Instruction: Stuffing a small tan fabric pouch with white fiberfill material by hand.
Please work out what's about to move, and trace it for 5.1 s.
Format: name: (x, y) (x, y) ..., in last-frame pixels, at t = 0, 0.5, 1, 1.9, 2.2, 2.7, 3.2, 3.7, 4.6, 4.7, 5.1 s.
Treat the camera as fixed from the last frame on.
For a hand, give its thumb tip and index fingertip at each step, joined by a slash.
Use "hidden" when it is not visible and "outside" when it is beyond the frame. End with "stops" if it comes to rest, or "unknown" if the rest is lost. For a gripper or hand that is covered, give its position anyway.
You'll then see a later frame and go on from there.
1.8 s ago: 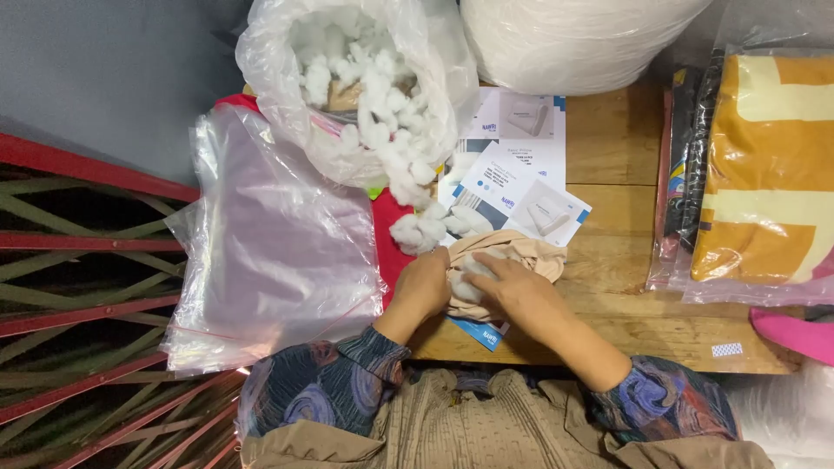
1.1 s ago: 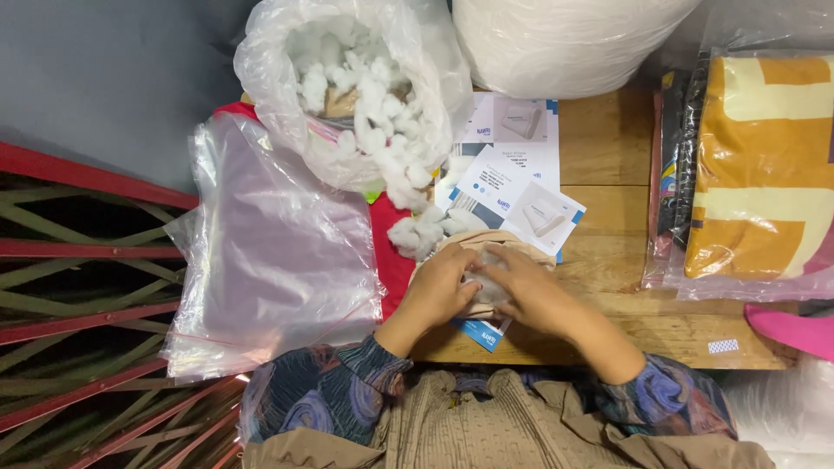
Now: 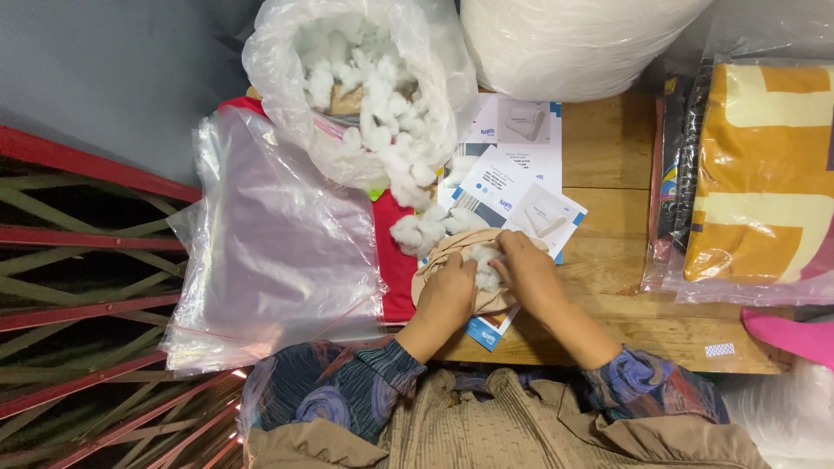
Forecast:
white fiberfill clump: (427, 229) (427, 229) (431, 227) (484, 280) (477, 273) (486, 272) (483, 260) (494, 270) (507, 273) (499, 271) (486, 270)
left hand: (472, 290)/(470, 275) (457, 280)/(458, 282) (415, 245)/(411, 219) (475, 309)/(474, 281) (459, 270)/(459, 268) (468, 280)/(467, 256) (468, 280)/(466, 272) (480, 292)/(479, 282) (503, 282)/(504, 256) (501, 288)/(511, 264) (499, 303)/(504, 294)
right hand: (492, 264)/(498, 249) (515, 268)/(511, 271) (446, 236)/(434, 207) (503, 283)/(496, 269) (497, 278)/(487, 277) (509, 283)/(498, 260) (496, 282)/(490, 271) (518, 299)/(515, 297) (553, 276)/(547, 265) (541, 281)/(532, 255) (546, 263)/(543, 253)

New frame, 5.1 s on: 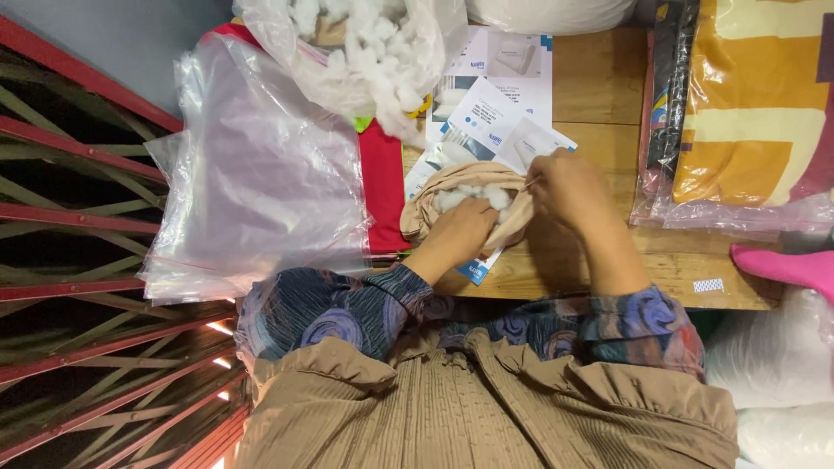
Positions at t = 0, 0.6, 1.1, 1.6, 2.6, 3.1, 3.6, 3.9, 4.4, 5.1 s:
tan fabric pouch: (469, 202) (477, 202) (476, 206) (474, 208) (477, 209) (476, 217) stops
white fiberfill clump: (396, 98) (396, 98) (396, 98) (396, 98) (396, 98) (396, 88) (424, 92) (467, 163) (482, 175) (485, 189)
left hand: (487, 232)/(493, 224) (451, 218)/(454, 203) (446, 205)/(452, 193) (435, 200)/(433, 193) (456, 224)/(456, 210) (373, 109)/(370, 53) (389, 109)/(382, 50) (458, 181)/(451, 143) (459, 172)/(465, 162) (452, 173)/(454, 155)
right hand: (536, 189)/(532, 181) (488, 207)/(483, 201) (500, 207)/(493, 192) (513, 191)/(506, 179) (495, 216)/(491, 188) (390, 117)/(389, 64) (438, 84)/(432, 75) (479, 169)/(479, 151) (522, 174)/(524, 130) (536, 176)/(521, 155)

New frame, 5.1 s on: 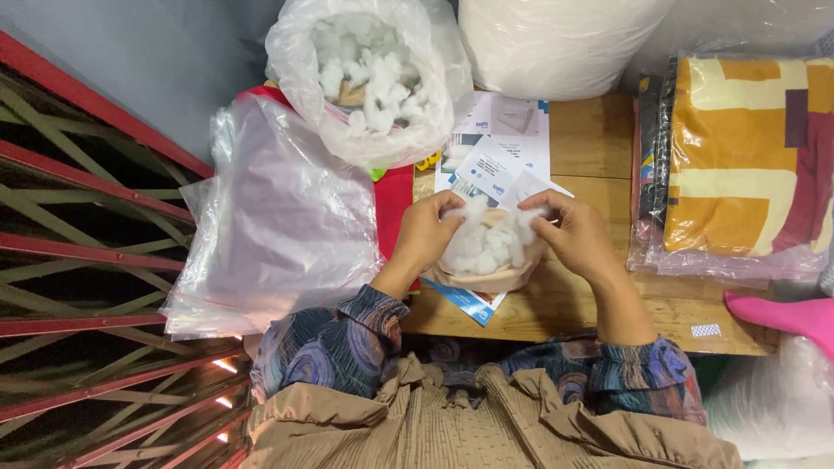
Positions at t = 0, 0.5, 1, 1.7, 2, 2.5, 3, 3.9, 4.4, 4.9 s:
tan fabric pouch: (485, 264) (482, 250) (486, 246) (489, 255) (480, 258) (473, 249) (475, 255) (476, 250) (480, 247) (486, 247)
white fiberfill clump: (490, 234) (479, 256) (460, 255) hidden hidden hidden hidden hidden hidden hidden
left hand: (461, 220)/(463, 205) (461, 257)/(472, 248) (438, 251)/(439, 236) (439, 251)/(440, 248) (468, 260)/(463, 248) (461, 254)/(468, 248) (449, 251)/(454, 231) (435, 241)/(438, 242) (471, 262)/(468, 234) (472, 249)/(472, 234)
right hand: (538, 226)/(524, 206) (497, 265)/(485, 248) (469, 263)/(465, 251) (454, 266)/(458, 251) (502, 258)/(496, 231) (486, 259)/(481, 260) (497, 272)/(485, 238) (485, 261)/(490, 265) (517, 260)/(510, 251) (502, 247)/(497, 234)

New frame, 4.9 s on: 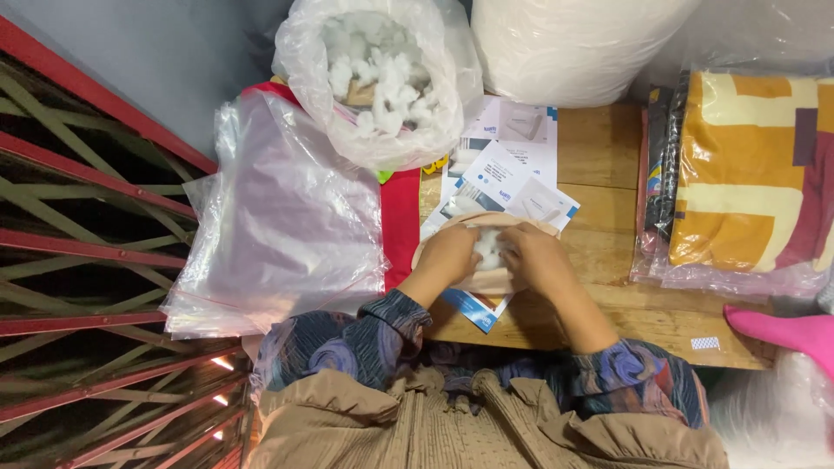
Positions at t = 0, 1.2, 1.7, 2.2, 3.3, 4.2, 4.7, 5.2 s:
white fiberfill clump: (396, 104) (427, 104) (491, 241) (489, 244) (457, 189) (479, 238) (512, 221) (481, 229)
left hand: (475, 255)/(475, 240) (408, 126)/(412, 119) (476, 254)/(480, 238) (486, 265)/(487, 235) (432, 202)/(428, 179) (475, 238)/(475, 224) (441, 209)/(446, 199) (454, 193)/(457, 188)
right hand: (505, 254)/(501, 240) (452, 126)/(447, 115) (505, 256)/(503, 245) (493, 256)/(494, 245) (524, 216)/(526, 188) (484, 247)/(477, 221) (529, 235)/(514, 209) (508, 234)/(491, 216)

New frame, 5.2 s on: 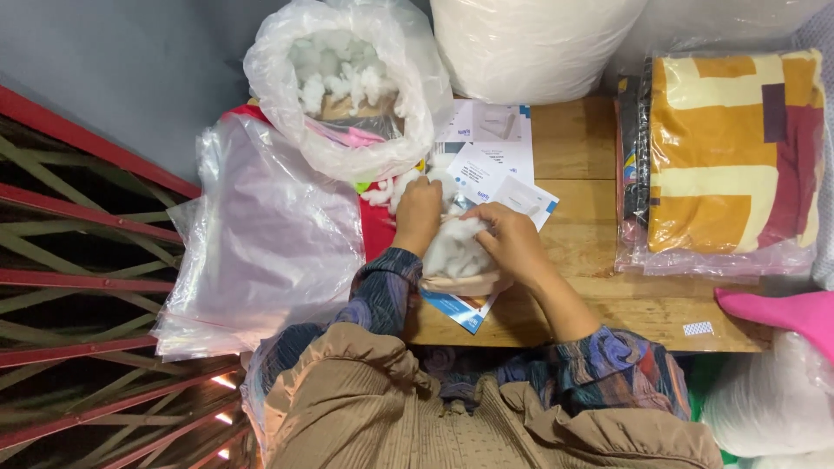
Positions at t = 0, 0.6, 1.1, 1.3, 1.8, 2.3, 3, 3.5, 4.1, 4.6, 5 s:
tan fabric pouch: (464, 270) (464, 270) (464, 270) (464, 270) (464, 270) (465, 253) (473, 252) (473, 251) (473, 254) (470, 254) (463, 252)
white fiberfill clump: (459, 231) (452, 237) (463, 237) (460, 237) (456, 238) (462, 253) (445, 257) (440, 257) (448, 253) (442, 262) (455, 253)
left hand: (433, 197)/(436, 191) (436, 246)/(439, 222) (449, 243)/(452, 215) (436, 242)/(444, 212) (419, 235)/(429, 215) (441, 259)/(445, 256) (432, 253)/(431, 245) (416, 257)/(418, 247) (411, 267)/(417, 267) (422, 261)/(427, 253) (456, 270)/(450, 252)
right hand: (483, 234)/(464, 217) (465, 240)/(465, 229) (488, 237)/(477, 206) (488, 224)/(480, 207) (506, 244)/(491, 223) (487, 256)/(469, 244) (455, 279)/(441, 256) (459, 272)/(437, 240) (459, 266)/(456, 250) (452, 267)/(443, 251) (461, 273)/(451, 236)

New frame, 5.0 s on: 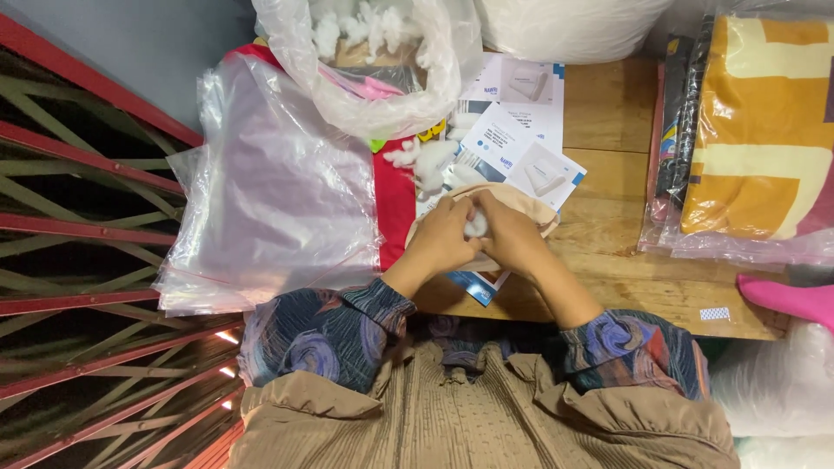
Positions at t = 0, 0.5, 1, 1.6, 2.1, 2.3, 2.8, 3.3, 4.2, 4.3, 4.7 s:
white fiberfill clump: (476, 224) (476, 230) (474, 231) (473, 227) (478, 230) (487, 229) (491, 224) (497, 222) (492, 227) (488, 226) (494, 229)
left hand: (476, 242)/(471, 223) (460, 237)/(468, 221) (446, 236)/(457, 217) (465, 246)/(460, 214) (440, 236)/(448, 227) (468, 244)/(465, 214) (500, 248)/(503, 220) (510, 240)/(511, 225) (481, 224)/(484, 209) (477, 236)/(480, 218) (475, 232)/(473, 234)
right hand: (479, 245)/(472, 205) (487, 246)/(476, 226) (501, 232)/(489, 224) (481, 237)/(479, 230) (508, 235)/(501, 228) (512, 244)/(499, 210) (531, 230)/(524, 217) (552, 233)/(543, 222) (514, 225)/(508, 223) (511, 224)/(506, 223) (533, 224)/(532, 231)

